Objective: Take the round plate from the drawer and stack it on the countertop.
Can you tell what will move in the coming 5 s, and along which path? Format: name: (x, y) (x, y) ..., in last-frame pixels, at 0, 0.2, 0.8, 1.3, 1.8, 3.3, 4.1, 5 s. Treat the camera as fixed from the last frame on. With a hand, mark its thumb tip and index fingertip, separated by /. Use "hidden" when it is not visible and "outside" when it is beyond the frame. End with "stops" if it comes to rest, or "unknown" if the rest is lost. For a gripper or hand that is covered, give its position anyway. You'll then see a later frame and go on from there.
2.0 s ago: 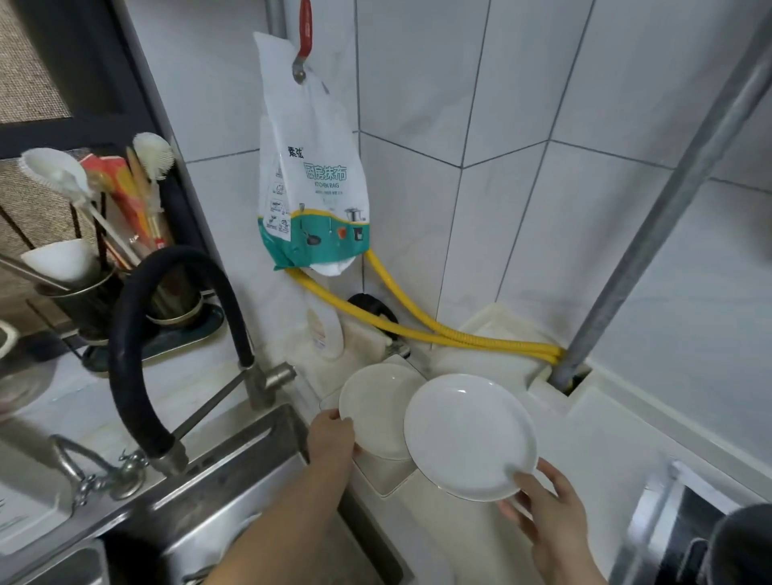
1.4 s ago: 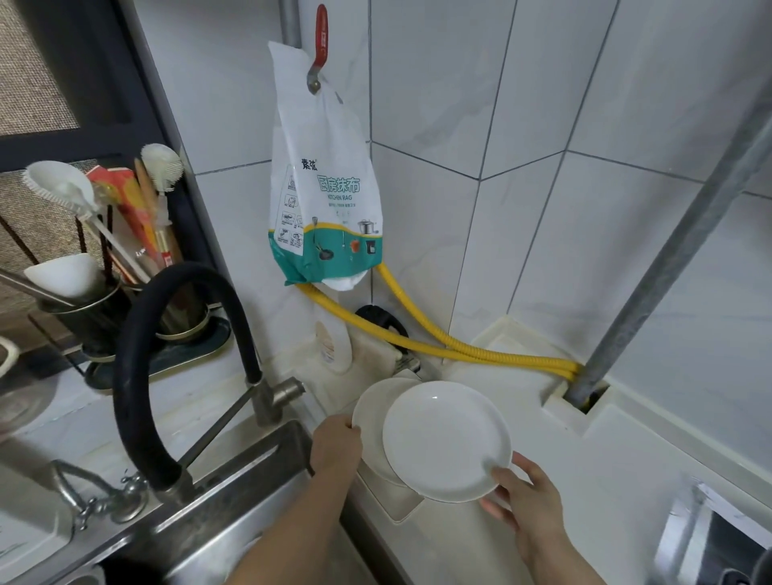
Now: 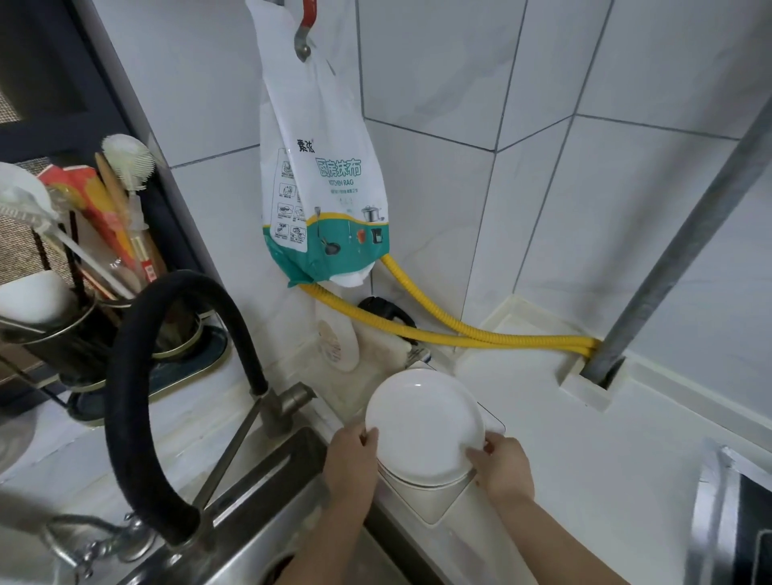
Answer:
left hand: (371, 425)/(371, 430) (373, 428)/(369, 427) (406, 566)/(397, 584) outside unknown
right hand: (472, 452)/(473, 462) (467, 462)/(470, 458) (492, 576)/(487, 562) outside outside unknown

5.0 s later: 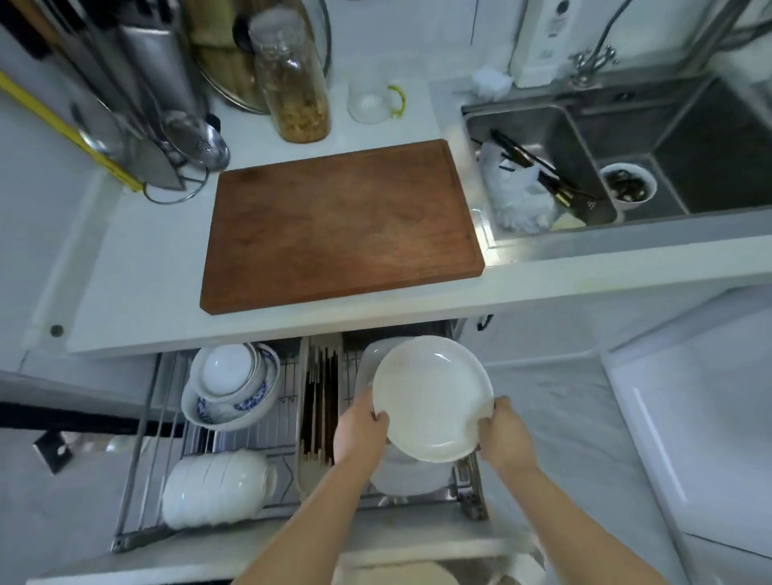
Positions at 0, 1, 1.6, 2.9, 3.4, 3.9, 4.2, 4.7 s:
round white plate: (433, 398) outside outside outside outside stops
left hand: (380, 413)/(379, 383) outside outside outside outside outside outside/(763, 164) (691, 215)/(650, 232)
right hand: (491, 424)/(488, 416) outside outside outside outside outside outside (725, 202)/(709, 201)

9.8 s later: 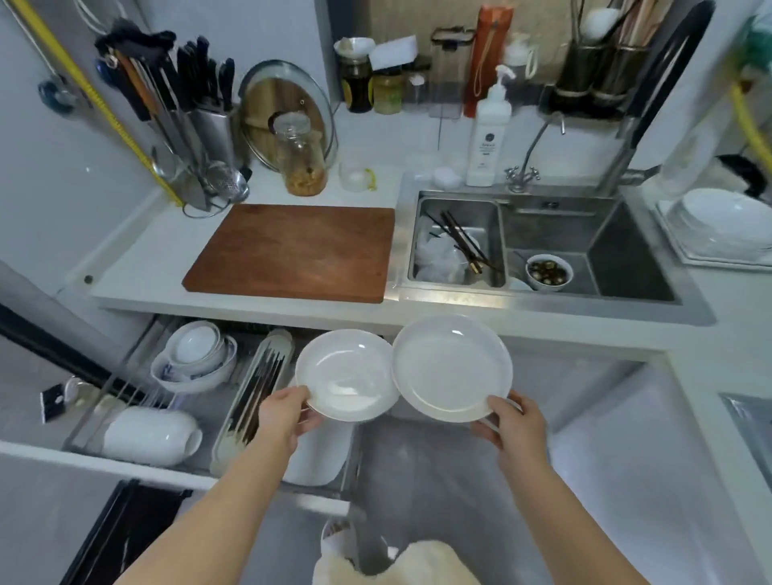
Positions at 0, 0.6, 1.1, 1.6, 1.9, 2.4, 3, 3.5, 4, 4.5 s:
round white plate: (451, 368) (667, 289) outside outside outside outside outside (759, 197) (750, 198) (747, 201)
round white plate: (347, 375) (526, 278) (638, 200) (711, 185) (719, 198) (718, 208) (707, 209) hidden hidden hidden
left hand: (311, 397)/(310, 392) (482, 296)/(480, 291) (600, 206)/(595, 203) (676, 184)/(667, 185) (690, 194)/(680, 192) (693, 202)/(686, 200) (688, 199)/(684, 197) (695, 180)/(696, 184) (708, 178)/(705, 185) (699, 183)/(700, 187)
right hand: (490, 401)/(498, 387) (706, 340)/(714, 331) outside outside outside outside outside outside outside outside/(771, 225)

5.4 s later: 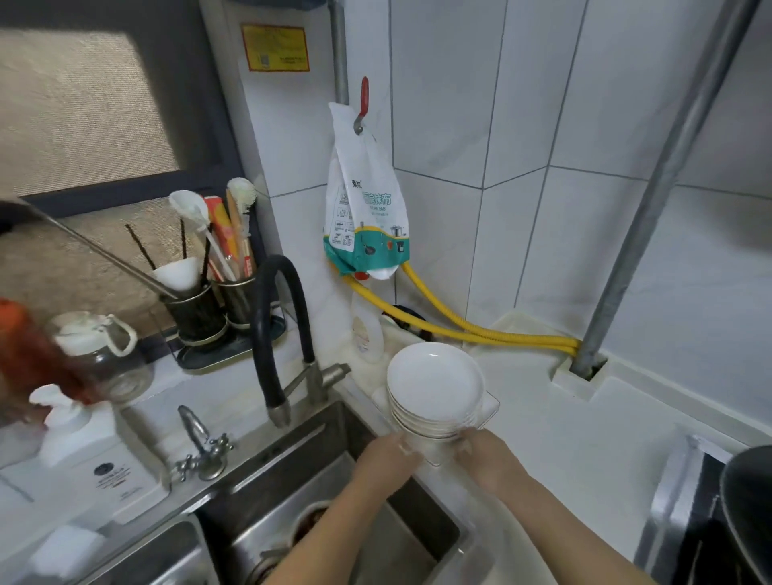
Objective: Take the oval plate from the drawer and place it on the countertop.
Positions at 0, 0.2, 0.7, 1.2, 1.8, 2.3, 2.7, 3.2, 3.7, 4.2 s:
left hand: (419, 452)/(411, 443) (404, 506)/(392, 511) outside outside unknown
right hand: (460, 448)/(455, 441) (455, 492)/(448, 477) outside outside unknown

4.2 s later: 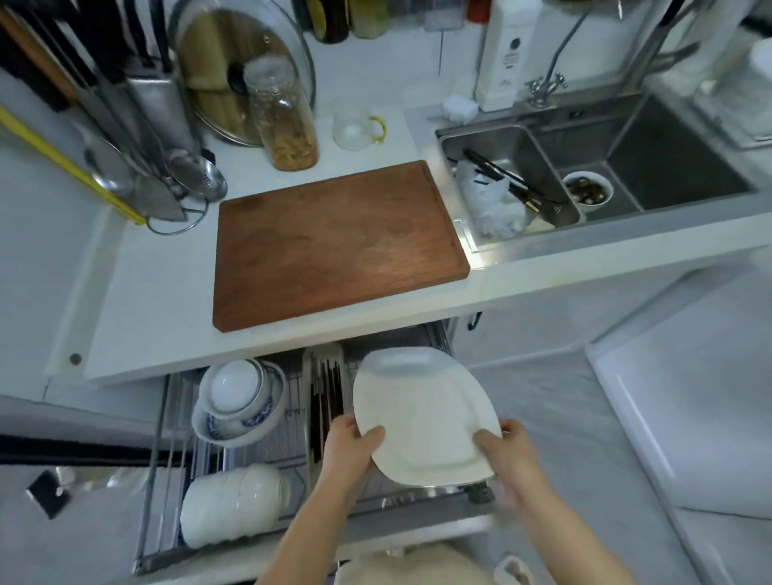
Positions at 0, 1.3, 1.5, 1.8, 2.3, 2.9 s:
oval white plate: (426, 416) outside outside outside outside outside
left hand: (381, 431)/(369, 419) outside outside outside outside outside
right hand: (478, 436)/(483, 430) outside outside outside outside outside

